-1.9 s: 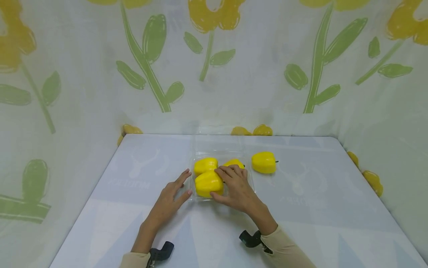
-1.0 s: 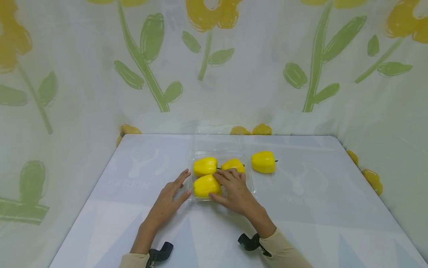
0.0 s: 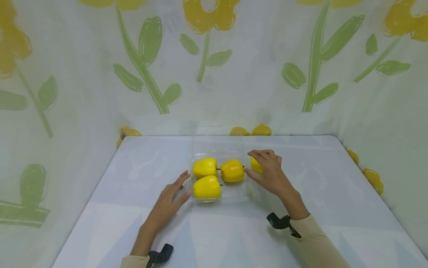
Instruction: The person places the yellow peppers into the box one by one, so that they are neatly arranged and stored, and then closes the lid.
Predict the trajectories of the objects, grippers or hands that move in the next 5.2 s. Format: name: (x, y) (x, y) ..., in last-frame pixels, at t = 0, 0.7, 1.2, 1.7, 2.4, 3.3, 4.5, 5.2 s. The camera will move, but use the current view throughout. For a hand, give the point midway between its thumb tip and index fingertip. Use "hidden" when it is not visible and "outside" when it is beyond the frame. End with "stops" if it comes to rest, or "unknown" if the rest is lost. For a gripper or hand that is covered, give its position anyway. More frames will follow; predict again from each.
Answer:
yellow pepper: (260, 162) (260, 162) (263, 162) (263, 162) (267, 164) hidden (254, 172) (246, 174)
right hand: (245, 163) (260, 160) (265, 160) (265, 161) (269, 162) unknown

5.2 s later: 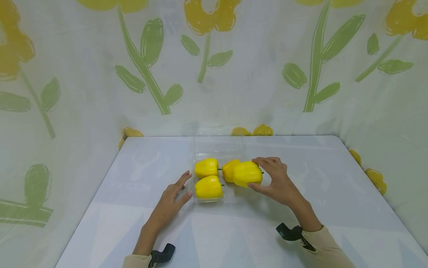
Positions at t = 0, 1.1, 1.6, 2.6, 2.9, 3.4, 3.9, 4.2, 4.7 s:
yellow pepper: (247, 174) (239, 181) (238, 184) stops
right hand: (249, 174) (241, 181) (240, 183) (237, 185) (238, 186) (238, 186) (247, 173) (255, 165) (253, 159)

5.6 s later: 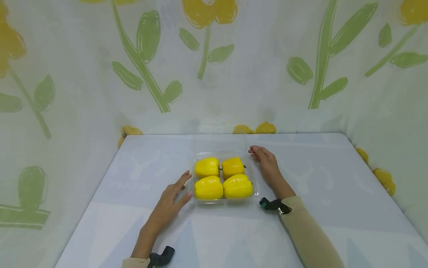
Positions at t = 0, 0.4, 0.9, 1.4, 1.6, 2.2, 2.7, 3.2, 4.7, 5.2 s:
clear plastic hinged box lid: (220, 138) (220, 138) (221, 138) (221, 136) (222, 133) (222, 129) (222, 131) (223, 136) (223, 145) (223, 153)

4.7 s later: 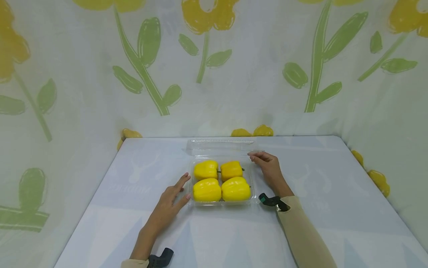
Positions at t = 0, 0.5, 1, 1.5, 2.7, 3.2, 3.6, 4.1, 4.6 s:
clear plastic hinged box lid: (221, 147) (221, 155) (221, 161) (221, 165) (221, 177) stops
left hand: (188, 187) (188, 187) (188, 187) (188, 187) (181, 182) (186, 186) stops
right hand: (249, 156) (250, 157) (252, 156) (252, 155) (249, 159) (249, 159) (250, 165) (252, 175) (253, 182)

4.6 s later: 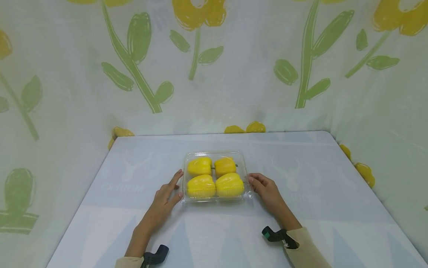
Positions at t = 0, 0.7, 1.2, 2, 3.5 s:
right hand: (247, 178) (248, 187) (248, 196) (248, 196) (247, 183)

